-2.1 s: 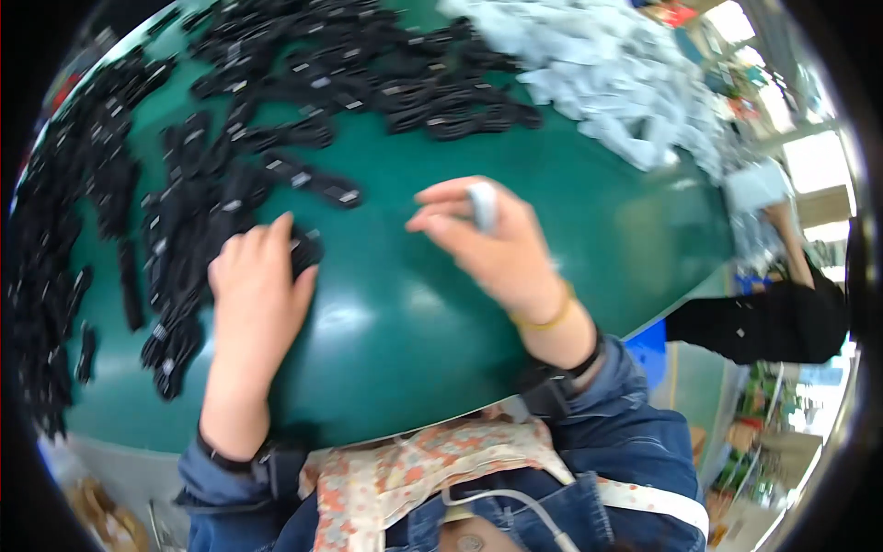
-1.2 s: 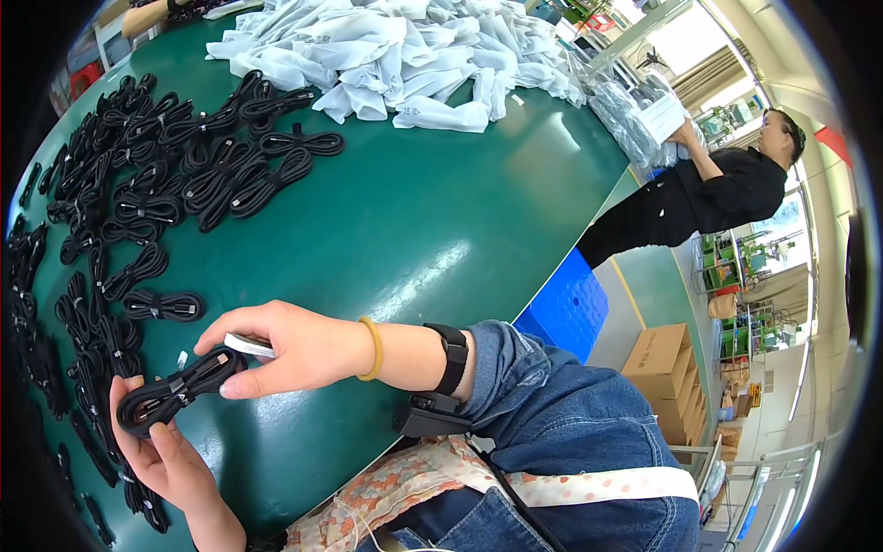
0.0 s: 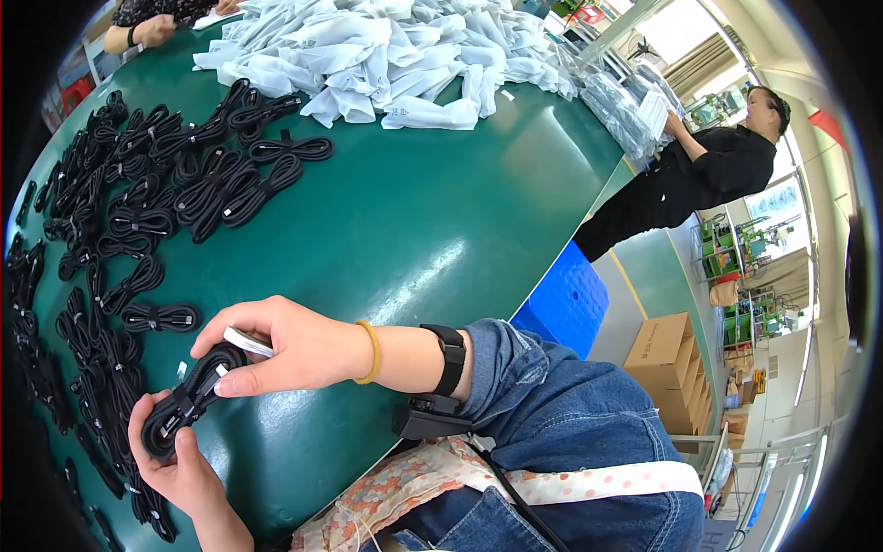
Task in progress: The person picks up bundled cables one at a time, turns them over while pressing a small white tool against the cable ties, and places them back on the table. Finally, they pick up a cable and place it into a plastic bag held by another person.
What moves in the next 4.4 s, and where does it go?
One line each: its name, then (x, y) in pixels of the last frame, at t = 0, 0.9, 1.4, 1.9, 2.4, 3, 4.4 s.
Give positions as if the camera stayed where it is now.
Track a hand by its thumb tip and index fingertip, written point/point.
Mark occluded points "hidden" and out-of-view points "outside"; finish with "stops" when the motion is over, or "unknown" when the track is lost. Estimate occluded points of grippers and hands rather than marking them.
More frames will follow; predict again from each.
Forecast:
small white and grey tool: (247, 341) (249, 337) (254, 345) (253, 347) (258, 340) (277, 324) (274, 345)
bundled black cable: (193, 400) (194, 403) (198, 409) (194, 411) (201, 404) (228, 393) (229, 410)
left hand: (183, 429)/(142, 392) (192, 428)/(145, 397) (193, 437)/(159, 409) (194, 432)/(146, 402) (198, 429)/(148, 399) (242, 420)/(184, 390) (241, 441)/(167, 399)
right hand: (230, 396)/(202, 357) (230, 391)/(202, 353) (240, 406)/(205, 357) (239, 406)/(203, 357) (243, 394)/(210, 353) (269, 382)/(230, 336) (270, 391)/(243, 313)

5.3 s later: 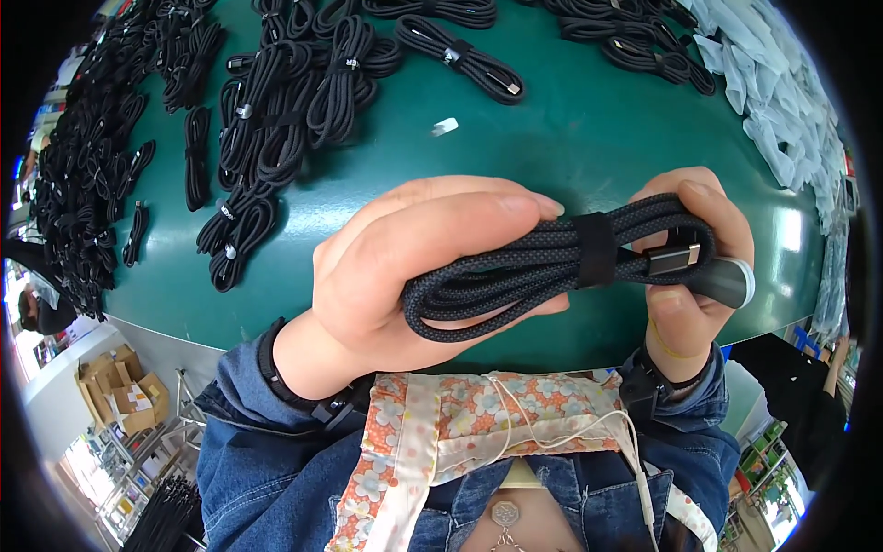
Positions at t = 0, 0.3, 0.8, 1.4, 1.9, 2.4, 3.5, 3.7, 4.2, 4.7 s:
small white and grey tool: (726, 282) (728, 285) (731, 278) (645, 246) (690, 162) (668, 198) (721, 240) (709, 220) (696, 203) (637, 255)
bundled black cable: (566, 262) (565, 265) (568, 270) (557, 304) hidden hidden hidden hidden hidden hidden
bundled black cable: (341, 79) (341, 79) (341, 79) (341, 79) (346, 54) (582, 190) (555, 244) (578, 255) (554, 246) (557, 321)
left hand: (530, 311)/(529, 193) (533, 310)/(534, 205) (530, 316)/(531, 218) (474, 180)/(450, 104) (374, 107)/(369, 60) (488, 197)/(522, 169) (504, 312)/(481, 209) (506, 243)/(500, 246) (414, 124)/(501, 258) (412, 102)/(415, 79)
right hand: (644, 309)/(667, 187) (653, 311)/(679, 181) (653, 316)/(671, 179) (613, 276)/(598, 235) (670, 147)/(639, 116) (632, 194)/(613, 150) (707, 293)/(650, 213) (750, 253)/(647, 229) (709, 187)/(629, 231) (607, 281)/(574, 249)

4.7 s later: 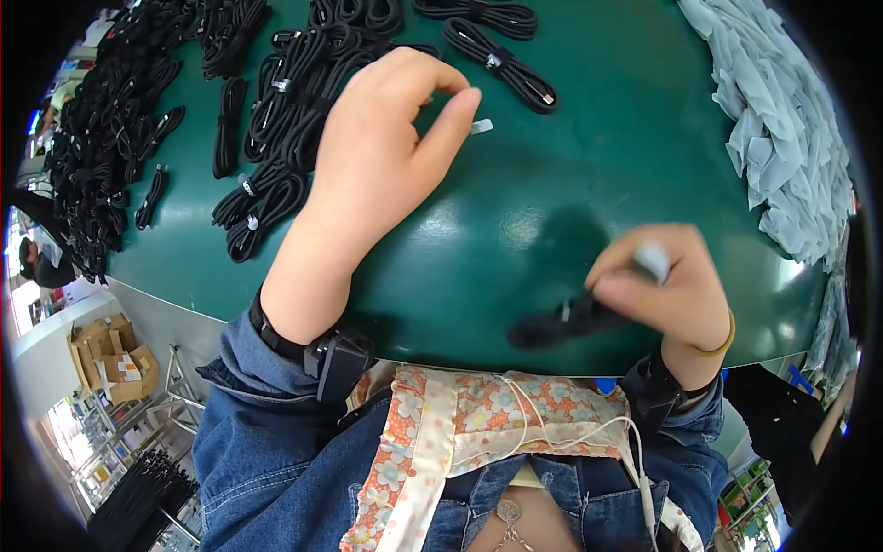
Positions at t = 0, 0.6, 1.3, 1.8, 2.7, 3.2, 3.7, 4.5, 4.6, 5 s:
small white and grey tool: (650, 262) (710, 206) (709, 251) (701, 248) (701, 219) (682, 223) (741, 265) (704, 217) (742, 208) (720, 227)
bundled black cable: (499, 65) (484, 91) (552, 219) (595, 217) (643, 53) hidden hidden hidden hidden hidden
bundled black cable: (352, 112) (352, 112) (352, 112) (352, 112) (383, 107) (549, 159) (592, 202) (584, 229) (651, 51) hidden
bundled black cable: (399, 58) (399, 58) (399, 58) (399, 58) (399, 58) (399, 58) (399, 58) (399, 58) (411, 57) (529, 122)
left hand: (456, 97)/(459, 77) (474, 147)/(506, 105) (504, 292)/(520, 205) (549, 304)/(536, 187) (378, 114)/(382, 80) (495, 195)/(483, 71) (523, 280)/(531, 118) (418, 90)/(419, 55) (417, 92)/(418, 60) (522, 168)/(519, 122)
right hand: (622, 283)/(592, 253) (695, 179)/(661, 139) (678, 266)/(660, 159) (747, 216)/(661, 197) (698, 170)/(657, 147) (648, 225)/(638, 146) (689, 274)/(698, 152) (650, 220)/(642, 189) (695, 186)/(686, 147) (673, 205)/(686, 140)

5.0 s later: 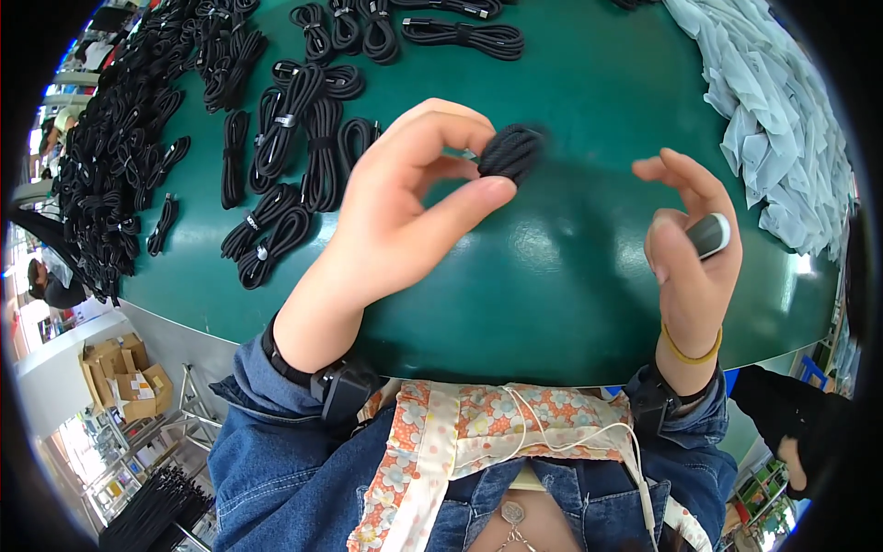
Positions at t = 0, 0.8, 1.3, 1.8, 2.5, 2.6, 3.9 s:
small white and grey tool: (708, 236) (714, 276) (719, 213) (686, 258) (709, 232) (711, 234) (680, 236)
bundled black cable: (509, 155) (571, 217) (621, 51) hidden hidden hidden hidden
bundled black cable: (357, 142) (357, 142) (382, 176) (555, 259) (567, 239) (567, 237) hidden
bundled black cable: (323, 155) (323, 155) (323, 155) (323, 155) (323, 155) (323, 155) (488, 152)
left hand: (507, 196)/(503, 151) (466, 190)/(503, 148) (387, 168)/(350, 129) (544, 284)/(552, 216) (533, 362)/(566, 184) (530, 363)/(565, 185) (459, 192)/(451, 135)
right hand: (658, 218)/(671, 151) (656, 313)/(674, 215) (684, 191)/(671, 150) (642, 253)/(646, 165) (675, 225)/(659, 172) (674, 223)/(659, 171) (627, 234)/(630, 167)

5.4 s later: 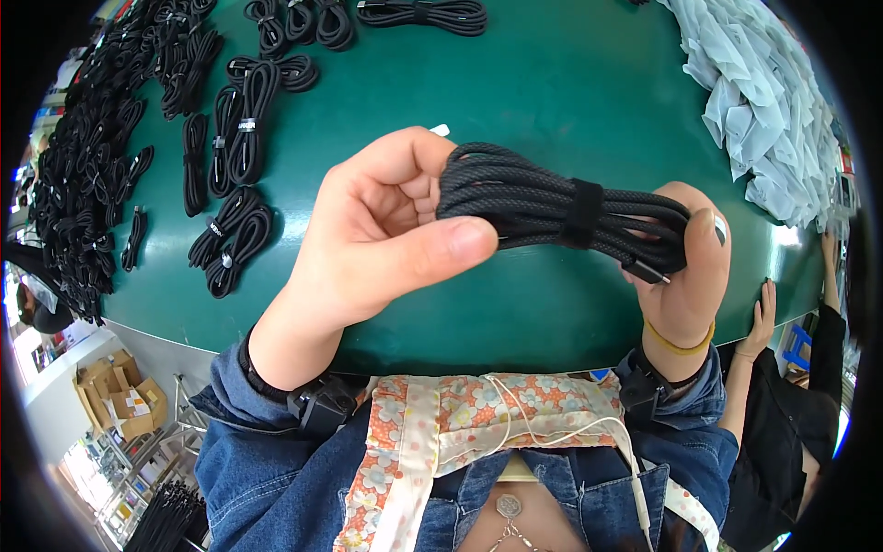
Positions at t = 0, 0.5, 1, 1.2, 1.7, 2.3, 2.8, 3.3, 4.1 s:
small white and grey tool: (719, 230) (659, 250) (698, 209) (681, 215) (681, 264) (671, 272) (679, 274) (615, 213) (677, 239)
bundled black cable: (566, 211) (515, 258) outside outside hidden hidden hidden hidden hidden
bundled black cable: (251, 123) (251, 123) (266, 92) (289, 73) (506, 227) (506, 252) (503, 274) (507, 231) hidden
bundled black cable: (276, 72) (276, 72) (276, 72) (276, 72) (276, 72) (276, 72) (276, 72) (276, 72) (540, 217)
left hand: (479, 230)/(479, 170) (378, 119)/(373, 104) (283, 102)/(249, 71) (325, 91)/(268, 35) (488, 291)/(448, 132) (513, 276)/(527, 195) (511, 302)/(535, 237) (331, 85)/(308, 40) (400, 185)/(431, 156)
right hand: (693, 219)/(637, 217) (604, 269)/(589, 253) (673, 176)/(651, 118) (637, 204)/(620, 132) (594, 302)/(627, 158) (588, 274)/(616, 194) (610, 268)/(624, 202) (574, 246)/(557, 210) (632, 257)/(599, 145)

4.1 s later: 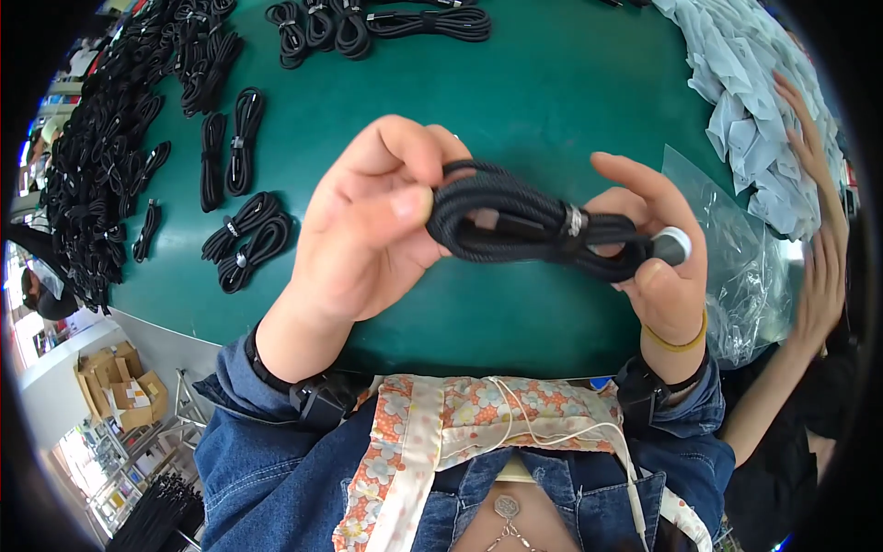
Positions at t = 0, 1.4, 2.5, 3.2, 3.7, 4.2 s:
small white and grey tool: (669, 247) (641, 246) (697, 262) (688, 231) (643, 234) (597, 281)
bundled black cable: (538, 224) (521, 176) (532, 209) outside hidden hidden
bundled black cable: (243, 141) (243, 141) (243, 141) (280, 111) (451, 156) (526, 198)
left hand: (413, 189)/(441, 165) (452, 227)/(438, 92) (444, 208)/(435, 142) (289, 116)/(265, 89) (416, 143)/(412, 82) (472, 200)/(465, 112)
right hand: (626, 264)/(598, 158) (654, 221)/(606, 165) (659, 266)/(670, 177) (686, 187)/(661, 142) (600, 234)/(586, 168) (543, 315)/(535, 221)

